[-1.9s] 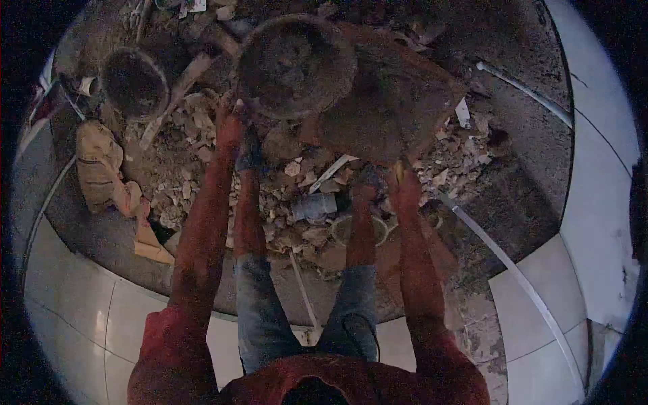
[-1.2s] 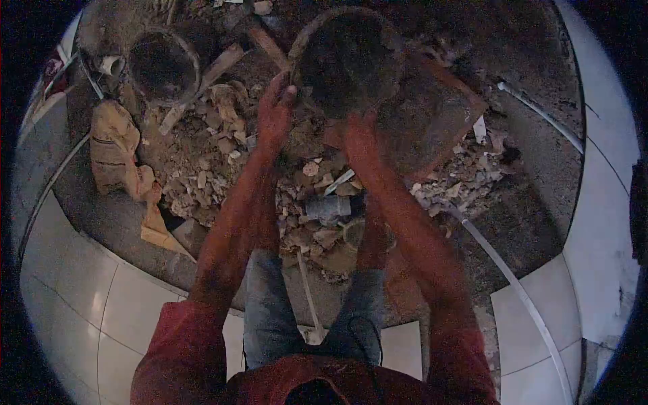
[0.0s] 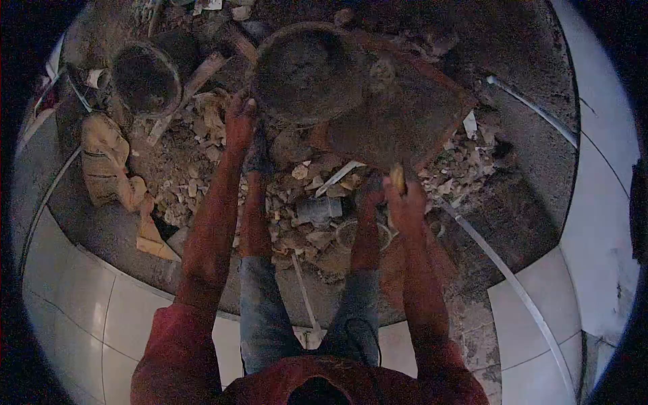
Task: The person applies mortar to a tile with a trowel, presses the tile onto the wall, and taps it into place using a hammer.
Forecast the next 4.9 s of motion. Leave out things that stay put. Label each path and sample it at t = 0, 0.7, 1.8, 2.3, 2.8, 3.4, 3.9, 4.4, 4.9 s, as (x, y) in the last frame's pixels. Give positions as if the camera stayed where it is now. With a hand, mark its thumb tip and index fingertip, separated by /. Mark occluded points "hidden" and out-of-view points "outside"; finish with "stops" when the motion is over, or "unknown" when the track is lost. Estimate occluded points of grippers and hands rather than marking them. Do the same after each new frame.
mortar bucket with white sides: (309, 74) (337, 64) (321, 71) (307, 76) (339, 68) (340, 72) (306, 77) stops
trowel with wooden handle: (390, 147) (359, 102) (354, 162) (427, 150) (348, 110) (356, 116) (371, 193) (393, 134) (412, 149)
left hand: (241, 97)/(243, 95) (288, 95)/(283, 79) (265, 105)/(256, 91) (253, 105)/(249, 97) (288, 98)/(279, 84) (306, 108)/(298, 89) (249, 111)/(247, 96) (253, 104)/(244, 97) (251, 137)/(244, 130)
right hand: (383, 178)/(390, 172) (365, 150)/(363, 124) (378, 191)/(370, 187) (424, 182)/(437, 172) (352, 148)/(357, 125) (364, 137)/(365, 135) (376, 222)/(377, 207) (393, 174)/(395, 168) (409, 183)/(412, 178)

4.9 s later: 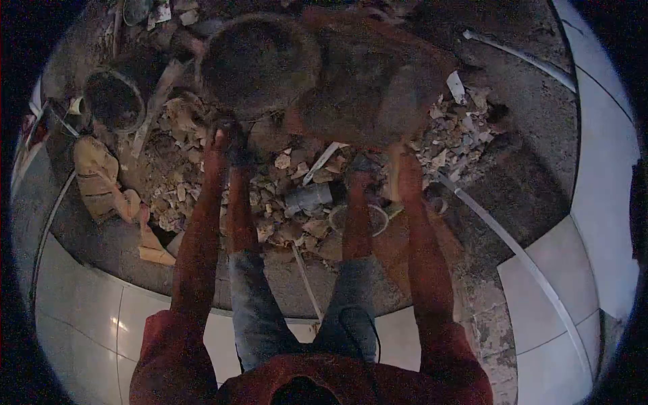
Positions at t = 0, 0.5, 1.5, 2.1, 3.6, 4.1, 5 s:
trowel with wooden handle: (397, 122) (380, 134) (390, 148) (321, 135) (279, 101) stops
large white tile with terracotta back: (370, 79) (370, 79) (370, 79) (370, 79) (370, 79) (419, 184) hidden
left hand: (222, 133)/(217, 127) (237, 138)/(235, 140) (250, 157)/(244, 142) (255, 154)/(250, 142) (290, 124)/(292, 117) (313, 193)/(321, 182) unknown
right hand: (392, 157)/(397, 152) (382, 168)/(388, 160) (392, 177)/(397, 166) (334, 176)/(342, 172) (439, 120)/(434, 115) (470, 214)/(462, 206) outside

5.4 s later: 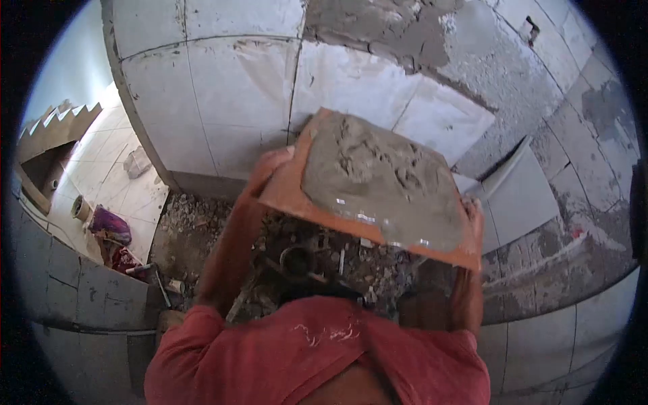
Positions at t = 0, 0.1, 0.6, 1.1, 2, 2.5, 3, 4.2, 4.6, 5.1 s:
large white tile with terracotta back: (373, 184) (373, 182) (371, 119) (397, 21) (389, 26) (405, 21) outside (383, 7) (387, 8) (384, 12)
left hand: (292, 151)/(305, 153) (286, 149)/(299, 151) (272, 75)/(279, 72) outside outside outside outside outside outside outside
right hand: (466, 202)/(463, 196) (465, 198)/(462, 191) (479, 135)/(477, 130) (475, 71)/(480, 67) (460, 69)/(465, 66) (462, 41)/(463, 45) (454, 18)/(455, 24) (445, 12)/(451, 17) (451, 14)/(450, 17) (450, 14)/(449, 20)

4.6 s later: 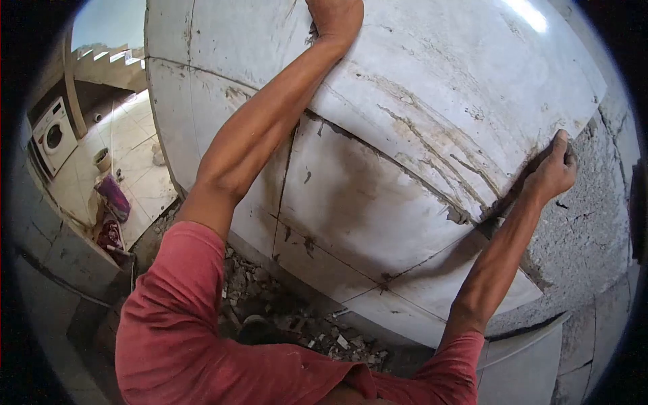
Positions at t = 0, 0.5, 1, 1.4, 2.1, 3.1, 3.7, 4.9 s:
large white tile with terracotta back: (461, 86) (450, 90) (458, 71) (452, 40) (422, 20) (420, 68) (428, 101) (431, 99)
left hand: outside outside outside (410, 6)/outside outside (396, 50)/(413, 16) (393, 45)/(411, 13) (398, 43)/(412, 10)
right hand: (562, 131)/(557, 134) (559, 129)/(553, 139) (559, 123)/(560, 144) (561, 124)/(563, 146) outside (404, 69)/(441, 36) (427, 93)/(473, 66) (446, 119)/(495, 100)

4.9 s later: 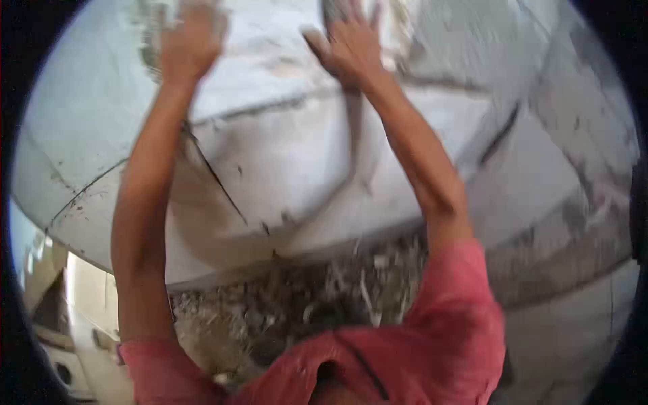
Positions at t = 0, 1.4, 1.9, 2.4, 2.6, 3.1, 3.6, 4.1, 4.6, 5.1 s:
large white tile with terracotta back: (283, 30) outside outside outside (262, 5) outside outside outside (274, 4) (294, 20)
left hand: (224, 12)/outside (223, 18)/outside (247, 11)/outside (258, 33)/outside (261, 50)/(245, 0) (265, 62)/(260, 24) (263, 68)/(260, 25) (238, 35)/outside (231, 26)/outside (284, 61)/(271, 12)
right hand: (307, 34)/outside outside outside outside outside outside outside outside (273, 23)/outside (306, 29)/outside

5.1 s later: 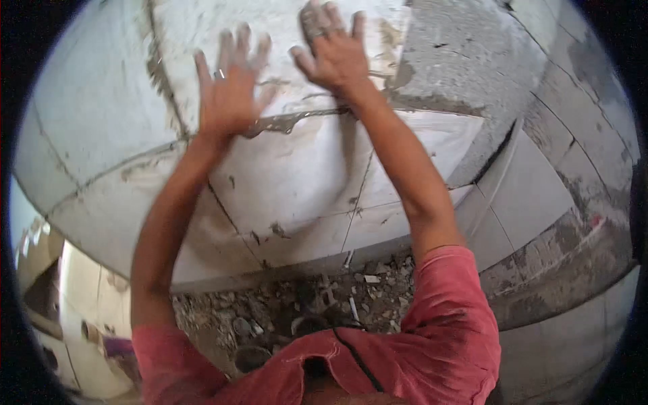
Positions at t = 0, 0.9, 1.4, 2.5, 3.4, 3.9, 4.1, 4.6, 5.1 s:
large white tile with terracotta back: (283, 40) (291, 47) (285, 60) (256, 11) (246, 10) (237, 16) (248, 15) (245, 18) (264, 7)
left hand: (274, 79)/(262, 34) (287, 106)/(292, 58) (293, 111)/(291, 60) (278, 113)/(268, 61) (258, 111)/(242, 70) (258, 113)/(241, 76) (259, 112)/(240, 68) (261, 109)/(240, 68) (267, 117)/(244, 67)
right hand: (296, 49)/(308, 12) (342, 55)/(350, 17) (324, 70)/(328, 28) (289, 45)/(293, 10) (249, 51)/(251, 13) (233, 56)/(232, 14) (255, 59)/(256, 22) (263, 51)/(269, 11) (288, 54)/(291, 19)

